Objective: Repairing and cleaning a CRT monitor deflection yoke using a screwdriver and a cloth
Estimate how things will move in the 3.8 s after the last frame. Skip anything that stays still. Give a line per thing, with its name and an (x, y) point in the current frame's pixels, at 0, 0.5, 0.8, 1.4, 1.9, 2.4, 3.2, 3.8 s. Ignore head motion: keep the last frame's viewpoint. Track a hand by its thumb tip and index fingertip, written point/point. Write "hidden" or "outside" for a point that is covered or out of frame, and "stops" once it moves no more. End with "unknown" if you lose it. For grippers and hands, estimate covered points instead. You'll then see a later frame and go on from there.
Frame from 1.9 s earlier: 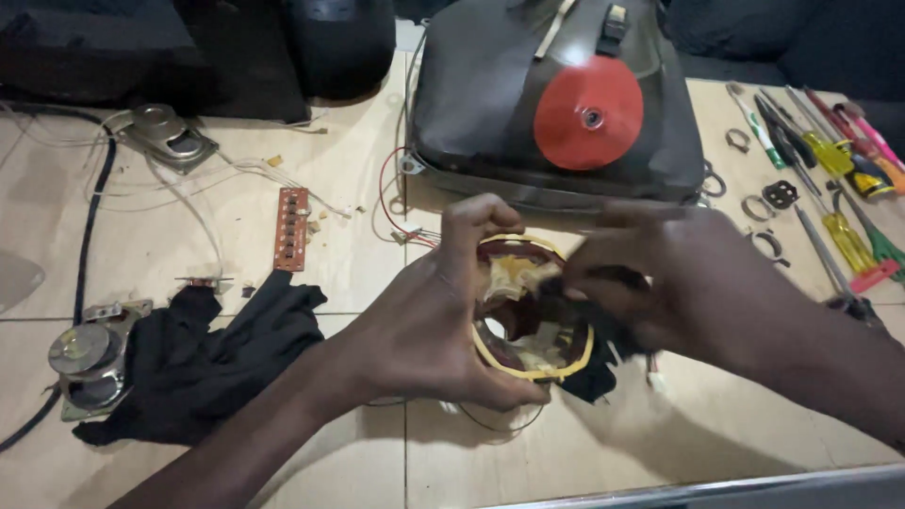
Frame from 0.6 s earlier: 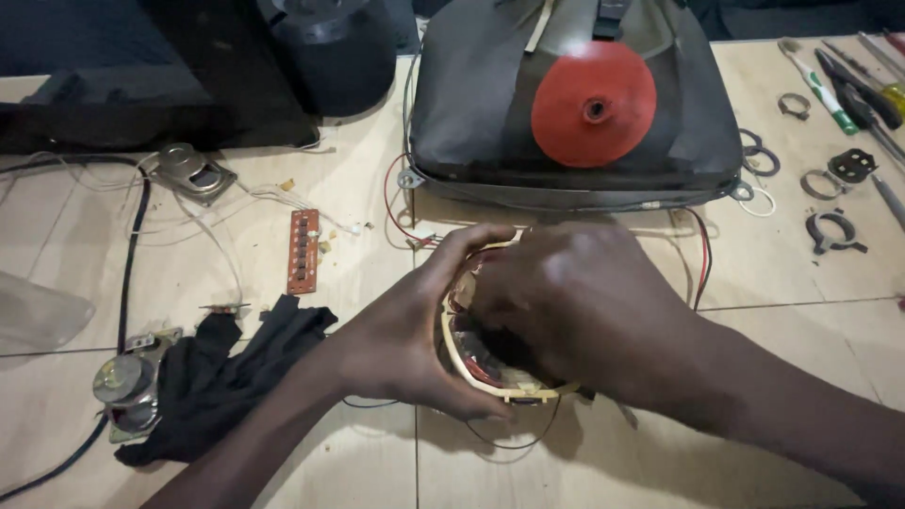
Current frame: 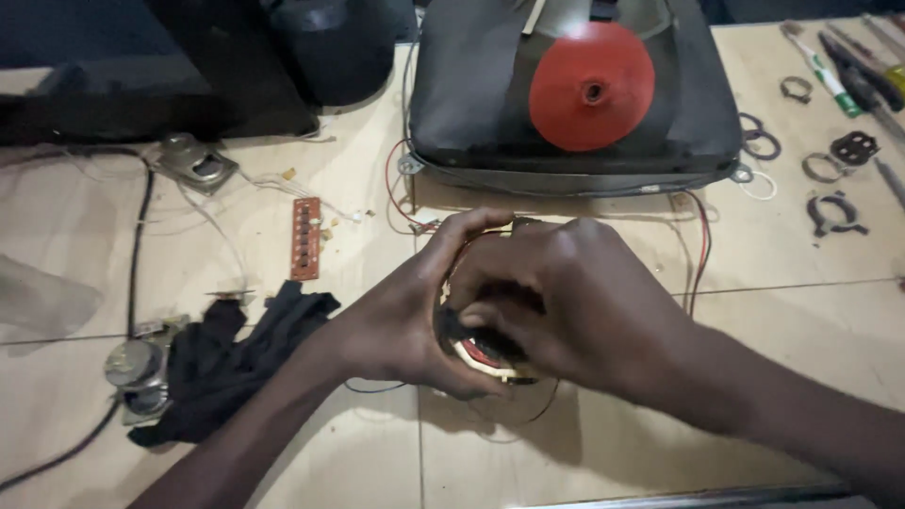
deflection yoke with cream frame and wires: (495, 314) (489, 317) (524, 334) (532, 345) (528, 345) (531, 354) (529, 346) (532, 343)
small black cloth: (488, 314) (500, 341) (618, 364) (567, 425) (562, 431) (652, 428) (684, 425) (635, 445)
left hand: (498, 396)/(507, 218) (500, 406)/(505, 220) (516, 433)/(519, 230) (515, 441)/(534, 246) (526, 441)/(528, 249) (534, 452)/(537, 257) (531, 449)/(519, 255) (538, 435)/(518, 244)
right hand: (482, 314)/(464, 319) (504, 320)/(500, 326) (551, 353)/(537, 332) (565, 431)/(540, 421) (582, 485)/(522, 383) (661, 468)/(615, 387) (660, 424)/(626, 360) (589, 444)/(589, 385)

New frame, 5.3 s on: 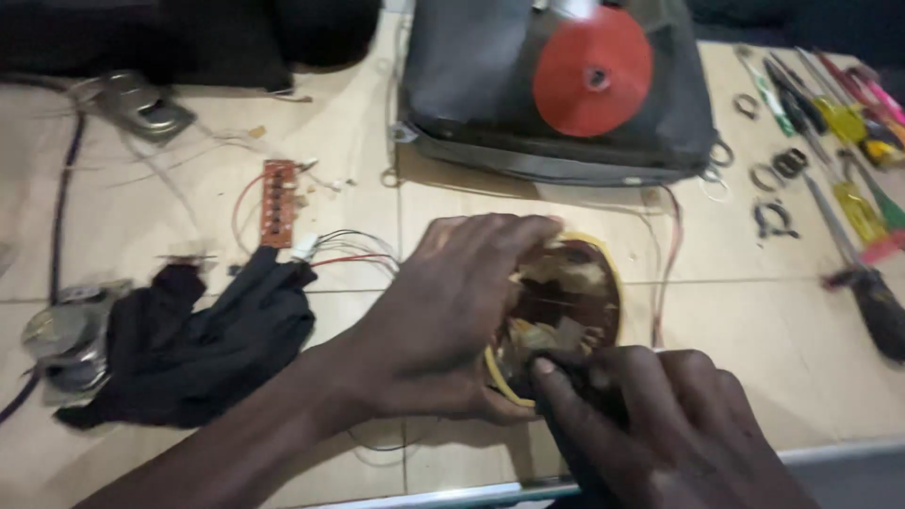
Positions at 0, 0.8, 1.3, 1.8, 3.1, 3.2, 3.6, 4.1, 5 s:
deflection yoke with cream frame and wires: (553, 317) (560, 306) (568, 298) (558, 297) (544, 295) (542, 291) (533, 284) (533, 283) (494, 304)
small black cloth: (587, 403) (563, 383) (549, 353) (549, 341) (711, 328) (729, 342) (607, 339) (603, 349) (532, 328)
left hand: (544, 388)/(553, 221) (539, 411)/(555, 220) (539, 414)/(564, 226) (532, 362)/(553, 223) (545, 394)/(525, 199) (545, 393)/(526, 199) (543, 381)/(518, 194) (539, 374)/(517, 198) (491, 349)/(498, 191)
right hand: (575, 464)/(540, 352) (535, 457)/(526, 326) (572, 393)/(525, 304) (557, 403)/(521, 310) (779, 358)/(773, 298) (807, 373)/(763, 309) (623, 328)/(607, 307) (576, 371)/(577, 344) (433, 296)/(425, 295)

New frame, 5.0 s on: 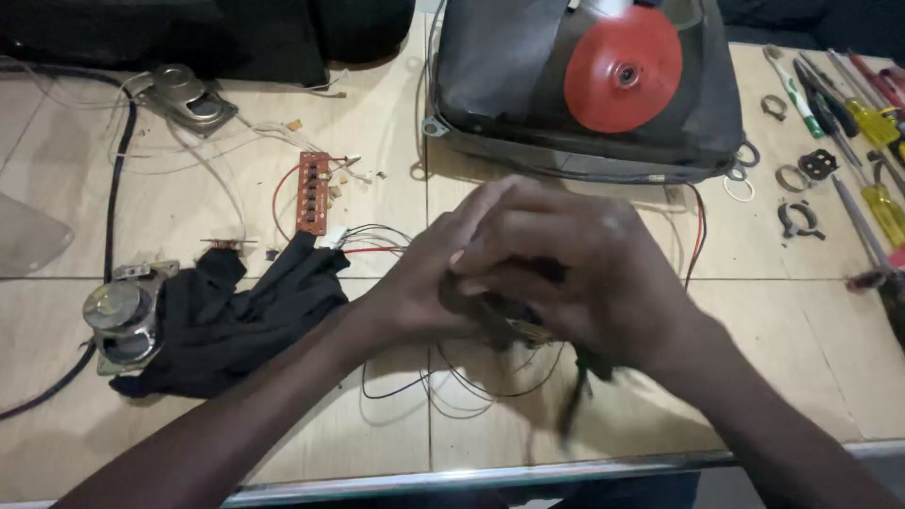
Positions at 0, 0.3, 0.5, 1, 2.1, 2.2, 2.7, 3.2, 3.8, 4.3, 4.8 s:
deflection yoke with cream frame and wires: (526, 297) (547, 272) (554, 271) (559, 270) (533, 177) (547, 184) (529, 237) (511, 246) (515, 255) (513, 235) (507, 235)
small black cloth: (566, 318) (619, 382) (715, 301) (642, 293) (650, 309) (661, 320) (641, 351) (648, 349) (616, 304) (606, 295) (582, 277)
left hand: (523, 338)/(533, 190) (542, 331)/(536, 187) (544, 339)/(543, 188) (549, 336)/(550, 191) (450, 131)/(543, 196) (452, 155)/(536, 276) (473, 208)/(453, 343) (442, 247)/(431, 299) (545, 347)/(542, 164) (554, 281)/(541, 164) (546, 284)/(537, 165)
right hand: (473, 285)/(464, 284) (612, 368)/(585, 378) (670, 268)/(669, 244) (615, 205)/(618, 193) (604, 203)/(571, 148) (611, 197)/(557, 169) (582, 240)/(563, 276) (596, 257)/(566, 231) (580, 252)/(578, 228) (595, 266)/(550, 252) (583, 250)/(554, 253)

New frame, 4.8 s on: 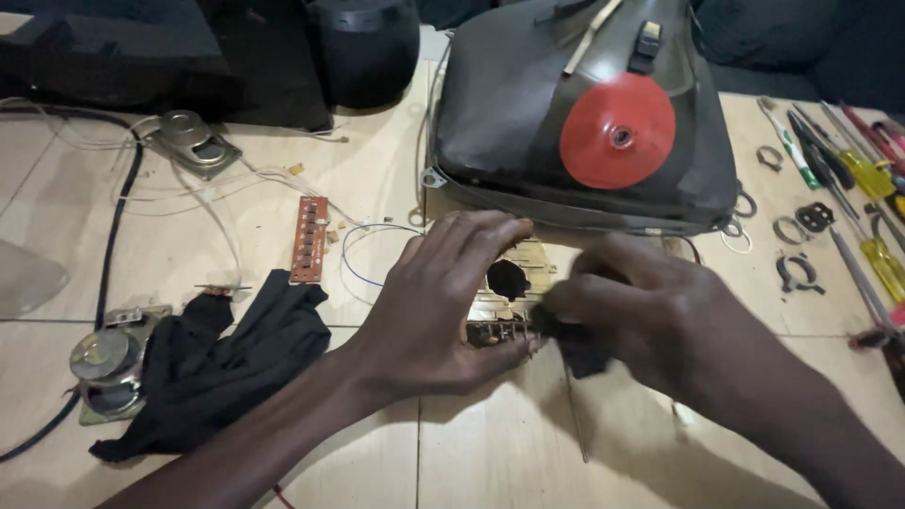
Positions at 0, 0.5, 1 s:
small black cloth: (577, 339) (558, 336) (593, 344)
right hand: (577, 311)/(549, 314) (552, 321)/(542, 296) (530, 319)/(530, 310)

